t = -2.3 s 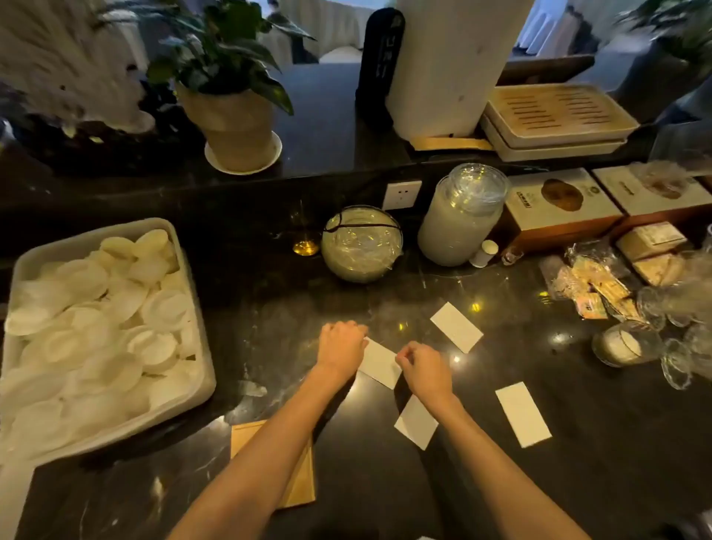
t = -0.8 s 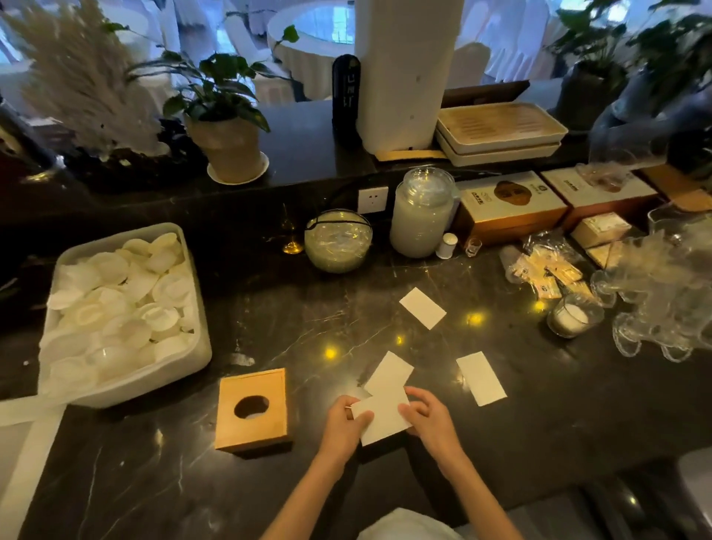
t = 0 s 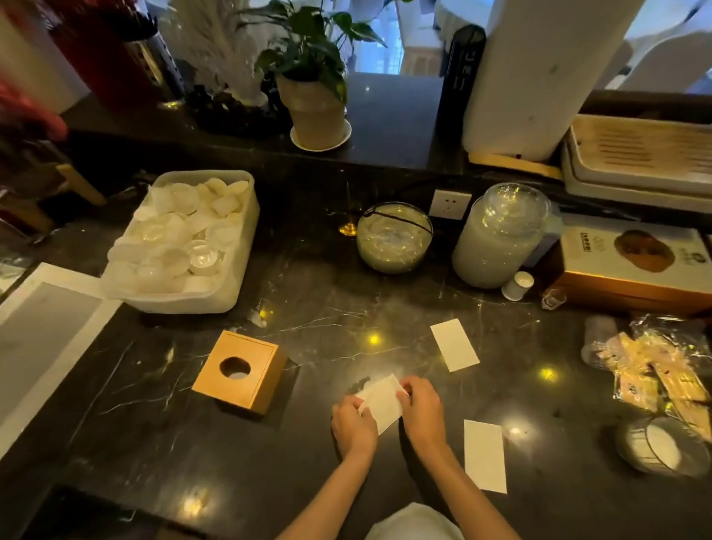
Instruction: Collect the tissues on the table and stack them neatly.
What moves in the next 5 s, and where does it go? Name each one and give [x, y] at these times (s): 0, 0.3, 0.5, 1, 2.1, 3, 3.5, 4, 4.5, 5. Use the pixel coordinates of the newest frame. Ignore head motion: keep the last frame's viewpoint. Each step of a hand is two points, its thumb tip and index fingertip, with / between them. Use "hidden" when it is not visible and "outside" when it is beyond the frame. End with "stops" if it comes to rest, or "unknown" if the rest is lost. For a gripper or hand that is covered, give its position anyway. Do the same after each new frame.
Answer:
white folded tissue: [380, 403] [378, 403] [378, 402] [398, 442] [478, 463] [458, 344] [420, 402] [393, 429] [386, 434] [385, 427]
left hand: [362, 407]/[363, 405] [355, 407]/[353, 401] [362, 408]/[351, 401] [389, 432]/[394, 430] [469, 439]/[472, 424] [448, 334]/[452, 315] [407, 402]/[411, 388] [374, 434]/[383, 422] [370, 440]/[373, 408] [367, 429]/[379, 420]
right hand: [401, 392]/[398, 389] [404, 390]/[404, 388] [401, 392]/[403, 390] [413, 444]/[424, 421] [483, 486]/[497, 478] [468, 364]/[469, 361] [443, 420]/[444, 403] [406, 439]/[407, 430] [403, 444]/[407, 410] [399, 438]/[388, 424]

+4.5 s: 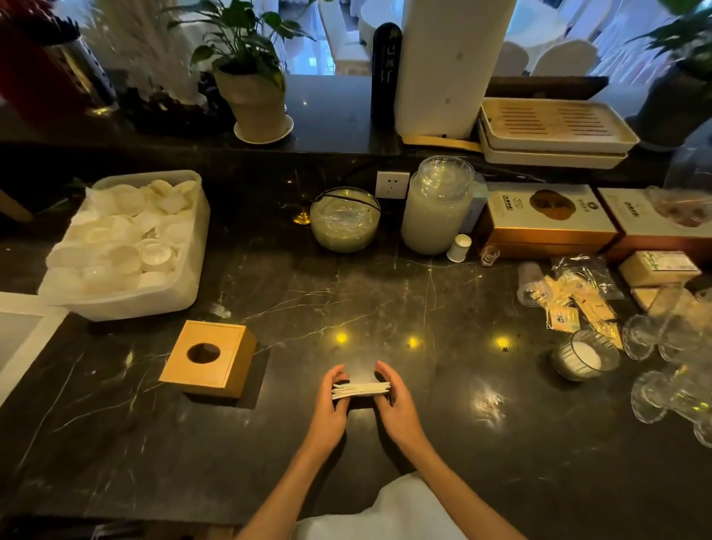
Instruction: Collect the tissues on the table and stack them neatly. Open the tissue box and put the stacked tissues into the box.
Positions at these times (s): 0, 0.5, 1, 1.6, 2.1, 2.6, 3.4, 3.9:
white folded tissue: [360, 390] [359, 383] [356, 386] [308, 382] [252, 392] [246, 392] [186, 338] [213, 363]
wooden tissue box: [208, 359] [208, 359] [208, 359] [208, 359] [218, 360] [207, 357] [222, 359] [224, 359]
left hand: [347, 398]/[346, 368] [343, 389]/[352, 379] [337, 388]/[344, 382] [248, 357]/[257, 346] [190, 388]/[204, 359] [197, 305]/[205, 304] [188, 321]/[204, 318] [191, 323]/[208, 322]
right hand: [377, 396]/[377, 365] [373, 391]/[361, 377] [372, 390]/[366, 381] [302, 385]/[302, 379] [239, 392]/[244, 382] [229, 391]/[249, 379] [197, 342]/[189, 342] [212, 360]/[214, 347]

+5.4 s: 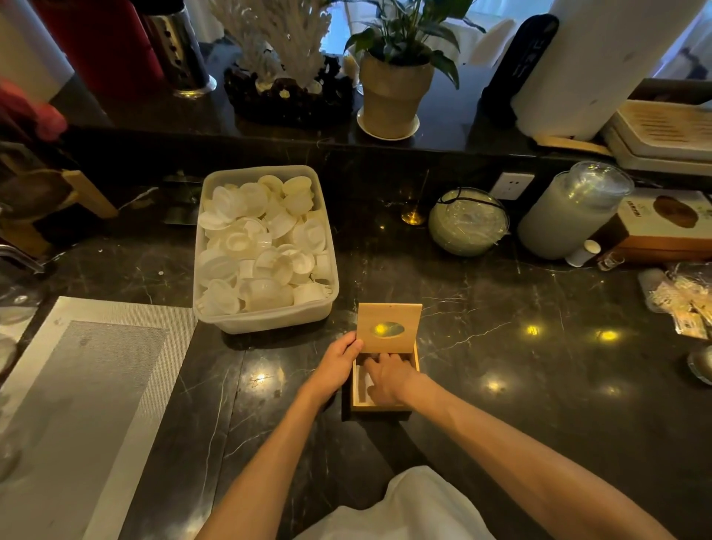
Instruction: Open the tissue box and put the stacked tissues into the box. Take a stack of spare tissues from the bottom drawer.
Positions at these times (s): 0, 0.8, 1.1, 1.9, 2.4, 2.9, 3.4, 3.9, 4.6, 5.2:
white folded tissue: [372, 385] [383, 385] [384, 386] [381, 383] [392, 396] stops
wooden tissue box: [385, 374] [385, 372] [385, 371] [384, 371] [388, 373] [398, 385] stops
left hand: [363, 341]/[373, 333] [365, 372]/[372, 361] [369, 378]/[363, 378] [370, 386]/[356, 405] [349, 358]/[349, 356] [368, 368]/[379, 358] [389, 421]/[365, 399] outside/[408, 522] outside outside
right hand: [370, 390]/[368, 366] [410, 372]/[407, 364] [391, 379]/[403, 382] [393, 396]/[405, 388] [441, 355]/[416, 353] [455, 368]/[423, 363] [475, 405]/[438, 413] [491, 528]/[457, 467] outside [281, 530]/[274, 505]

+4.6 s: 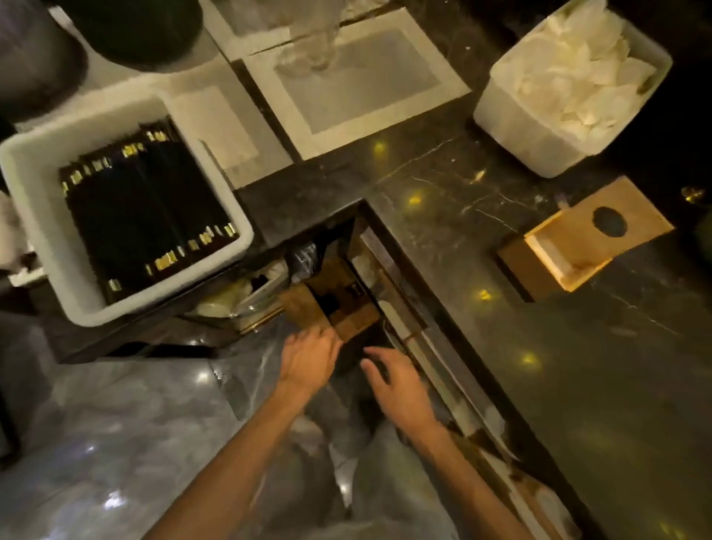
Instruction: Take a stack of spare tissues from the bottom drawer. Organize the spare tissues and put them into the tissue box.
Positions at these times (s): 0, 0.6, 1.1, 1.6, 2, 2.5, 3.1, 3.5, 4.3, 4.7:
thick stack of white tissues: hidden hidden hidden [340, 281] [318, 320] [417, 365] [667, 434] outside [659, 403] [661, 401]
left hand: [338, 341]/[330, 342] [360, 266]/[354, 268] unknown
right hand: [362, 360]/[362, 347] [372, 265]/[380, 252] unknown

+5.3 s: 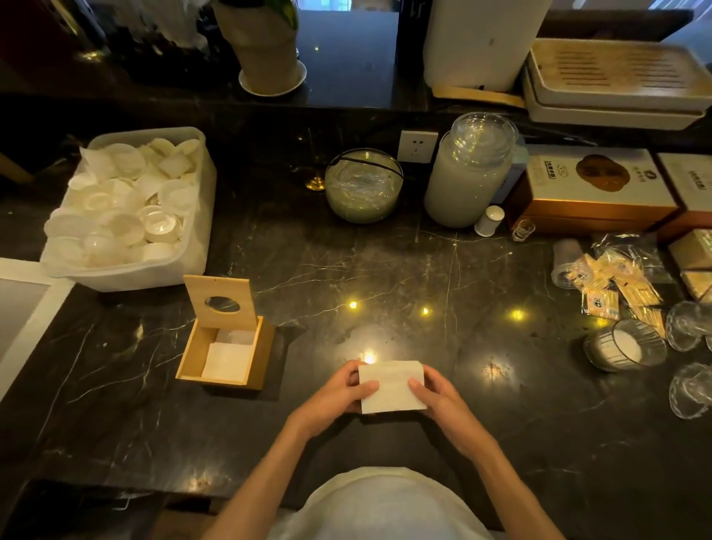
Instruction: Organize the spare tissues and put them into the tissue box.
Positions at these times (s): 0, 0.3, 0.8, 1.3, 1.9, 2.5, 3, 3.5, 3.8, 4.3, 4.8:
thick stack of white tissues: [392, 386] [380, 395] [307, 410] [239, 404] [211, 344] [226, 362] [232, 363] [233, 363] [230, 362] [221, 361] [211, 359]
left hand: [377, 386]/[375, 372] [360, 385]/[366, 382] [284, 396]/[297, 385] [214, 372]/[225, 364] [181, 338]/[192, 321] [191, 362]/[202, 332] [192, 367]/[200, 331] [194, 368]/[198, 331] [192, 370]/[196, 332] [193, 369]/[194, 332] [191, 366]/[195, 338]
right hand: [408, 383]/[405, 368] [395, 389]/[391, 381] [319, 378]/[312, 370] [240, 389]/[239, 380] [207, 342]/[208, 319] [217, 351]/[218, 338] [221, 344]/[226, 341] [219, 347]/[226, 344] [231, 352]/[228, 341] [216, 361]/[222, 342] [225, 338]/[218, 324]

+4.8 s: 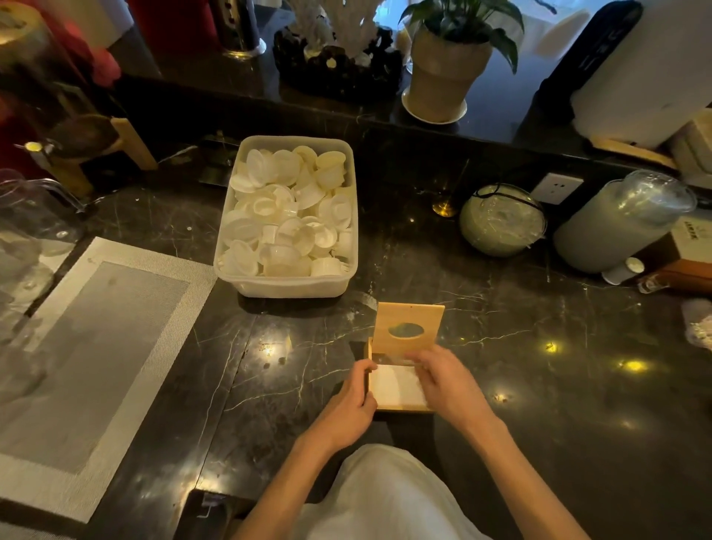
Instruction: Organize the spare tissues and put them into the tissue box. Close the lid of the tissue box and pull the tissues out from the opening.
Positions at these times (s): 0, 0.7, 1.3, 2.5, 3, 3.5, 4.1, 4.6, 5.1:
wooden tissue box: [402, 371] [402, 371] [401, 370] [396, 378] stops
left hand: [375, 391]/[379, 362] [385, 386]/[376, 372] [387, 384]/[381, 363] [386, 381]/[385, 341] stops
right hand: [416, 366]/[403, 351] [399, 384]/[415, 367] [401, 371]/[413, 365] [405, 375]/[401, 369] [396, 384]/[392, 379] [398, 380]/[393, 368] [402, 374]/[399, 368] [398, 381]/[394, 376] [399, 376]/[396, 369]

